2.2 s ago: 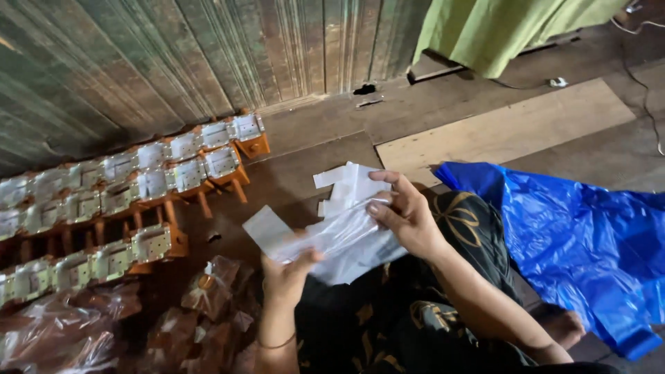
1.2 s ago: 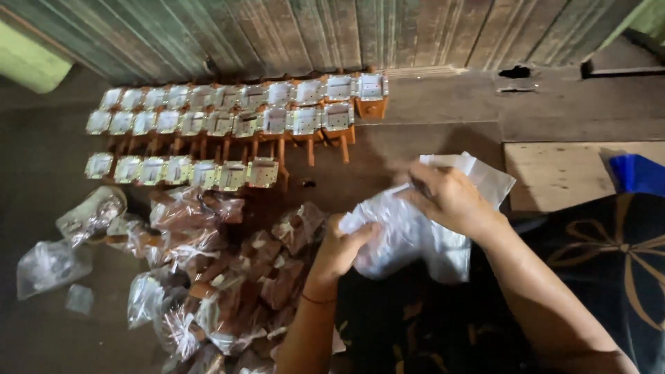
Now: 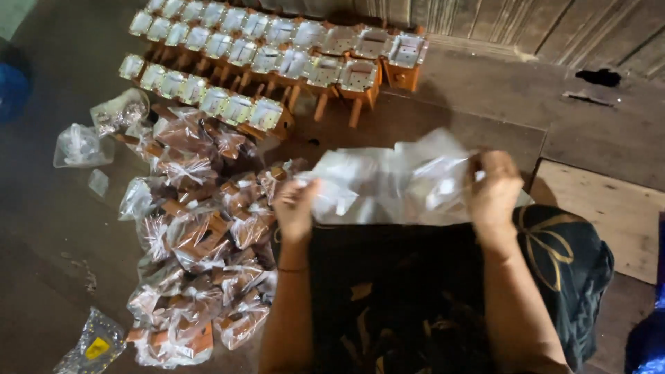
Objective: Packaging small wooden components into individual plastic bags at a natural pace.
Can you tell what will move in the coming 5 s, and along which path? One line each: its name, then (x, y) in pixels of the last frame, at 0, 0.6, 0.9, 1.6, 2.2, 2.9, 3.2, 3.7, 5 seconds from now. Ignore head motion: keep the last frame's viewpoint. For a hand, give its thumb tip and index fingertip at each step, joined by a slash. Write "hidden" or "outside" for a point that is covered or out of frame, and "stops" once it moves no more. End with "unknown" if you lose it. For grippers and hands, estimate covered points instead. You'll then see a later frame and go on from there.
clear plastic bag: (390, 187) (392, 186) (400, 181) (419, 180) (383, 178) (391, 187) (405, 156) (357, 184) (314, 181)
wooden component with metal plate: (357, 81) (357, 81) (357, 81) (357, 81) (357, 81) (357, 81) (357, 81) (357, 81) (390, 198)
left hand: (320, 182)/(313, 187) (369, 169)/(367, 169) (359, 170)/(354, 164) (341, 164)/(342, 161) (350, 167)/(340, 166) (340, 188)/(337, 176) (349, 191)/(351, 198) (369, 231)/(363, 228) (324, 200)/(333, 181)
right hand: (476, 164)/(476, 168) (422, 185)/(422, 158) (455, 161)/(462, 153) (428, 169)/(437, 168) (424, 178)/(423, 172) (441, 179)/(428, 171) (467, 186)/(461, 166) (376, 129)/(392, 118) (407, 220)/(390, 204)

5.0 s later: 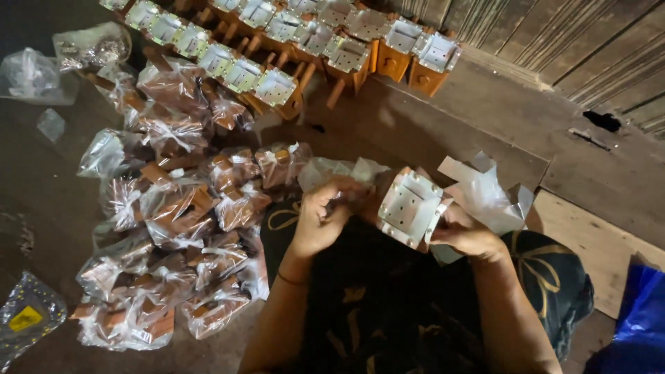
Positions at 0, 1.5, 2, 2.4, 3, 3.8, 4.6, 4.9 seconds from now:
clear plastic bag: (341, 179) (375, 188) (395, 198) (407, 203) (408, 188) (414, 199) (404, 200) (402, 198)
wooden component with metal plate: (409, 208) (384, 195) (395, 204) (408, 200) (414, 193) (414, 201) (404, 200) (403, 198)
left hand: (348, 201)/(364, 183) (362, 197)/(358, 192) (384, 188)/(381, 188) (362, 194)/(357, 188) (377, 159)/(379, 163) (403, 167)/(403, 155) (395, 178)/(394, 164) (397, 174)/(408, 169)
right hand: (423, 233)/(408, 214) (406, 216)/(412, 185) (402, 209)/(416, 195) (452, 208)/(458, 211) (436, 171)/(436, 167) (402, 167)/(403, 176) (400, 183)/(406, 179) (402, 178)/(406, 176)

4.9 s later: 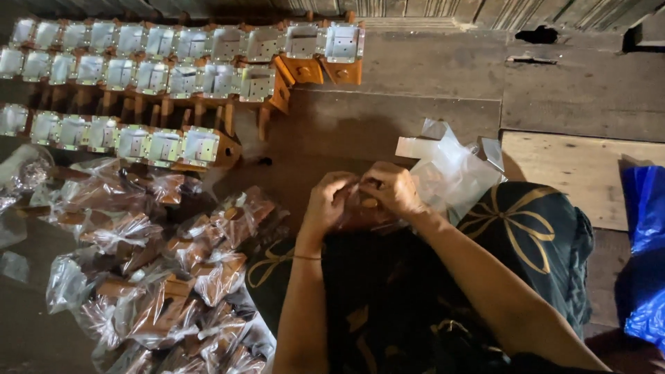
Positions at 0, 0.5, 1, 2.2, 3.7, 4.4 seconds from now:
clear plastic bag: (366, 208) (361, 205) (363, 203) (356, 205) (344, 208) (345, 205)
wooden component with metal plate: (366, 209) (364, 210) (362, 206) (356, 207) (345, 211) (346, 207)
left hand: (351, 186)/(359, 177) (320, 199)/(323, 198) (336, 178)/(341, 180) (340, 181)/(322, 154) (334, 190)/(330, 170) (328, 188)/(331, 176)
right hand: (358, 186)/(362, 183) (393, 199)/(389, 191) (366, 170)/(366, 169) (354, 176)/(347, 181) (351, 186)/(344, 187) (355, 180)/(348, 175)

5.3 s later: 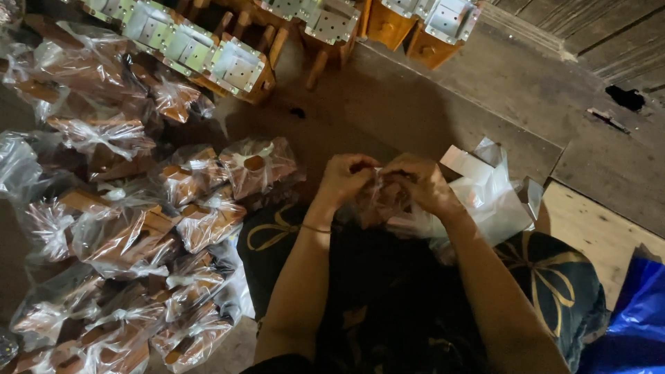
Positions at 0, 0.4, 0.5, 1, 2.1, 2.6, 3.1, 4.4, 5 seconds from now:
clear plastic bag: (382, 199) (380, 199) (381, 199) (378, 194) (6, 301) (49, 293) (62, 290) stops
wooden component with metal plate: (383, 201) (381, 200) (382, 200) (380, 196) outside (41, 302) (69, 298) stops
clear plastic bag: hidden hidden hidden hidden hidden (454, 211) (452, 199) (468, 222) (435, 207)
left hand: (373, 172)/(378, 166) (373, 176)/(378, 168) (374, 177)/(379, 169) (365, 168)/(370, 159) outside (20, 284)/(5, 289) (369, 264)/(351, 231) (357, 259)/(413, 220) (392, 204)/(389, 217)
right hand: (386, 174)/(382, 171) (389, 175)/(378, 169) (387, 176)/(379, 167) (399, 173)/(398, 167) (474, 188)/(476, 181) (471, 188)/(494, 164) (485, 208)/(489, 228) (558, 186)/(551, 196) (523, 185)/(560, 186)

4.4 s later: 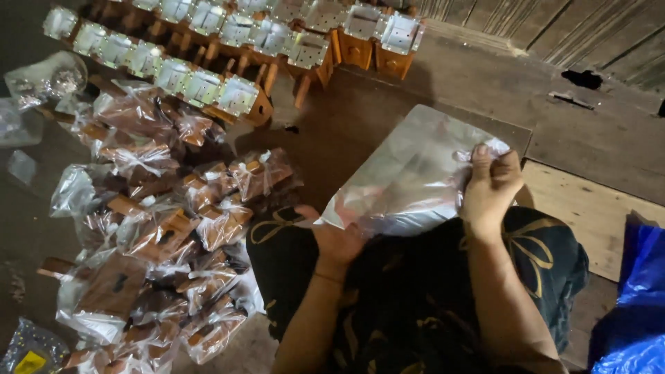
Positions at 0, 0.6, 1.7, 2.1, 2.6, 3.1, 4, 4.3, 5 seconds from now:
clear plastic bag: (410, 177) (398, 181) (373, 184) (380, 195) (396, 148) (373, 166) (354, 173) (357, 180) (324, 170)
wooden component with metal plate: (398, 43) (398, 43) (398, 43) (398, 43) (398, 43) (396, 37) (411, 125) (413, 126) (366, 181)
left hand: (316, 207)/(360, 175) (365, 185)/(367, 200) (324, 176)/(320, 176) (343, 185)/(348, 175) (352, 192)/(351, 201) (352, 185)/(354, 186) (339, 174)/(343, 185) (337, 174)/(345, 182) (317, 167)/(325, 185)
right hand: (487, 142)/(484, 152) (463, 148)/(490, 142) (409, 181)/(421, 165) (406, 180)/(394, 184) (435, 193)/(447, 183) (422, 61)/(411, 36) (454, 144)/(452, 114) (434, 137)/(437, 124) (390, 187)/(386, 175)

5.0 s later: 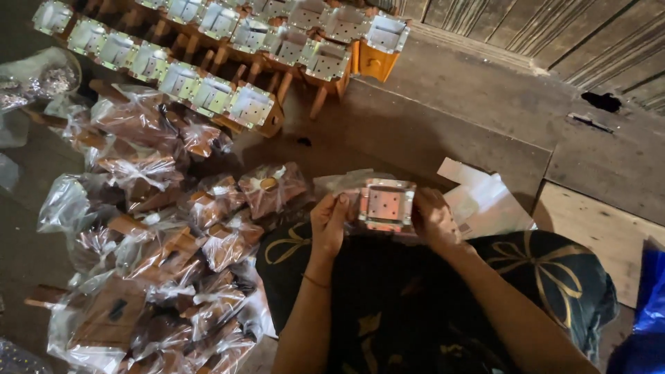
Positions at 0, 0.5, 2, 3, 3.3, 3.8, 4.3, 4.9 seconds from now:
clear plastic bag: (351, 197) (377, 204) (422, 212) (399, 197) (402, 205) (397, 211) (400, 212) (392, 203)
wooden component with metal plate: (388, 206) (381, 209) (457, 221) (417, 199) (422, 204) (408, 209) (412, 210) (402, 205)
left hand: (343, 194)/(351, 213) (368, 212)/(377, 216) (388, 208)/(390, 204) (387, 184)/(381, 170) (403, 200)/(388, 163) (384, 193)/(374, 172) (388, 193)/(388, 177) (360, 193)/(366, 184)
right hand: (412, 212)/(409, 200) (401, 203)/(397, 205) (466, 196)/(453, 190) (398, 167)/(392, 165) (394, 180)/(386, 179) (401, 197)/(398, 197) (398, 215)/(391, 195) (425, 203)/(424, 200)

